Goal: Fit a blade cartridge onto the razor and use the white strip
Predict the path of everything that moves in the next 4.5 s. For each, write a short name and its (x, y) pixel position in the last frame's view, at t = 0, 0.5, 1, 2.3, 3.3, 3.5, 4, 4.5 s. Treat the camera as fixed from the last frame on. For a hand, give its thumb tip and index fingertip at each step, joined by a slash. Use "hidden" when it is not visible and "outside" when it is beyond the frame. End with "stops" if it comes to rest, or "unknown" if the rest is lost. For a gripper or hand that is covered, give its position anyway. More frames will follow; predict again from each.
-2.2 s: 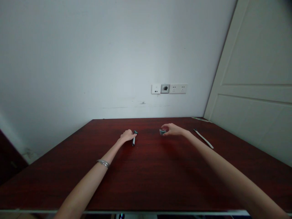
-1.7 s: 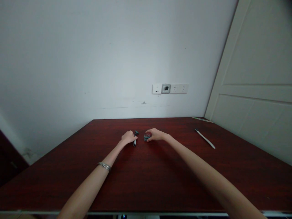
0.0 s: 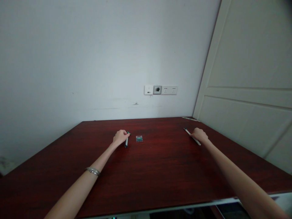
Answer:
long white strip-like brush: (193, 137) (172, 137) (149, 141) (146, 144) stops
left hand: (129, 134)/(127, 136) (129, 134)/(127, 136) (128, 133)/(126, 136) (121, 136)/(118, 133) (122, 137)/(120, 134) (124, 136)/(124, 136) (128, 140)/(125, 140) (128, 138)/(126, 140)
right hand: (190, 135)/(193, 135) (171, 135)/(173, 136) (150, 140)/(151, 138) (156, 133)/(156, 134) stops

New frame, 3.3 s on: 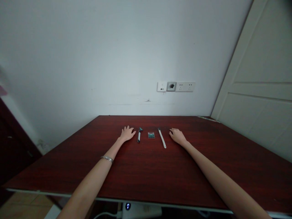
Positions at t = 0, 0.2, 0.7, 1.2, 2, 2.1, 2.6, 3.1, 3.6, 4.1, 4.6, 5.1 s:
silver and black razor handle: (139, 136) (139, 136) (139, 135) (140, 132) (155, 132) (155, 132) (157, 131) (156, 137) (157, 139) (158, 139) (158, 140) (160, 137)
dark razor blade cartridge: (141, 129) (141, 129) (141, 129) (142, 125) (157, 121) (157, 121) (157, 119) (153, 126) (154, 126) (153, 128) (153, 128) (156, 124)
left hand: (136, 131)/(133, 128) (137, 131)/(137, 130) (142, 135)/(138, 135) (141, 133)/(140, 135) (156, 131)/(154, 136) (157, 131)/(155, 137) (146, 121)/(149, 126) (148, 119)/(158, 122) (148, 120)/(158, 122) (151, 123)/(158, 123) (151, 123)/(159, 124) (152, 121)/(157, 122)
right hand: (170, 132)/(169, 130) (170, 132)/(169, 130) (170, 132)/(170, 130) (170, 131)/(169, 129) (157, 129)/(153, 126) (156, 129)/(152, 127) (157, 127)/(156, 128) (155, 127)/(153, 134) (154, 127)/(155, 136) (154, 128)/(156, 136) (153, 129)/(156, 137) (157, 125)/(158, 133)

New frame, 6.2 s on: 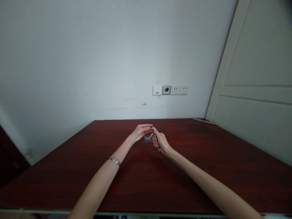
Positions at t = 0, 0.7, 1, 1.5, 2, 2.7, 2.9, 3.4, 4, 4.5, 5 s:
silver and black razor handle: (156, 139) (156, 140) (154, 141) (158, 139) (158, 139) (157, 136) (156, 135) (153, 135) (149, 134) stops
long white strip-like brush: (160, 148) (160, 148) (160, 148) (160, 148) (160, 148) (160, 148) (160, 148) (160, 148) (160, 148) (161, 142) (161, 142)
dark razor blade cartridge: (151, 127) (151, 128) (149, 127) hidden hidden (135, 139) stops
left hand: (150, 129)/(152, 126) (149, 130)/(152, 126) (147, 127)/(150, 125) (141, 137)/(139, 134) (141, 139)/(136, 137) (139, 127)/(138, 132) (145, 136)/(145, 137) (156, 141)/(156, 136) (153, 135)/(152, 134) stops
right hand: (155, 128)/(152, 137) (153, 129)/(153, 137) (152, 131)/(151, 139) (155, 128)/(154, 136) (155, 129)/(154, 137) (156, 128)/(152, 132) (154, 129)/(152, 129) (152, 133)/(153, 132) (159, 135)/(161, 132) (158, 140)/(160, 138) (159, 141)/(159, 139)

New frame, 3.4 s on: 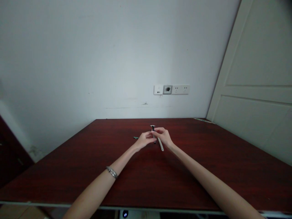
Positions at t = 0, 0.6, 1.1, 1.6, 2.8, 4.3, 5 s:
silver and black razor handle: (154, 134) (150, 132) (150, 132) (150, 133) (143, 130) stops
long white strip-like brush: (161, 144) (161, 144) (162, 140) (162, 139) (148, 117) (153, 117) hidden
left hand: (157, 140)/(157, 135) (154, 134)/(153, 133) (154, 135)/(153, 134) (153, 135)/(152, 134) (146, 134)/(147, 133) stops
right hand: (152, 132)/(153, 131) (160, 134)/(161, 131) (159, 138)/(160, 137) (160, 140)/(160, 138) (166, 126)/(159, 124) stops

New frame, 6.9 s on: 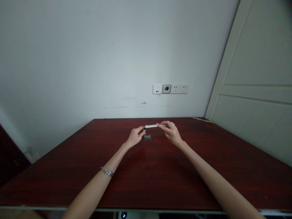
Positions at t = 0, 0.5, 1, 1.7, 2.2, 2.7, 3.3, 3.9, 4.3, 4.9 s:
silver and black razor handle: (144, 130) (144, 130) (144, 131) (143, 130) (148, 134) stops
left hand: (145, 133)/(147, 132) (146, 133)/(147, 131) (145, 133)/(146, 132) (146, 134)/(145, 133) (152, 135)/(151, 137) stops

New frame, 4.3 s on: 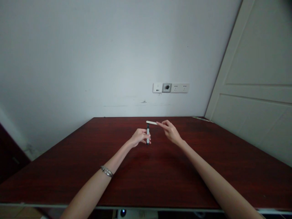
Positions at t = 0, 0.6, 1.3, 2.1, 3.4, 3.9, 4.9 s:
silver and black razor handle: (148, 134) (148, 134) (148, 133) (147, 133) (143, 130) stops
long white strip-like brush: (156, 123) (159, 122) (157, 122) (153, 123) (157, 122) (154, 123) (153, 132)
left hand: (152, 136)/(150, 137) (152, 136)/(150, 136) (151, 135)/(150, 135) (149, 135)/(150, 130) (146, 133)/(143, 130) (147, 133)/(144, 131) (146, 133)/(147, 129)
right hand: (166, 127)/(158, 122) (167, 126)/(159, 121) (165, 127)/(158, 122) (159, 128)/(154, 122) (161, 127)/(157, 121) (159, 128)/(155, 123) (153, 133)/(152, 138)

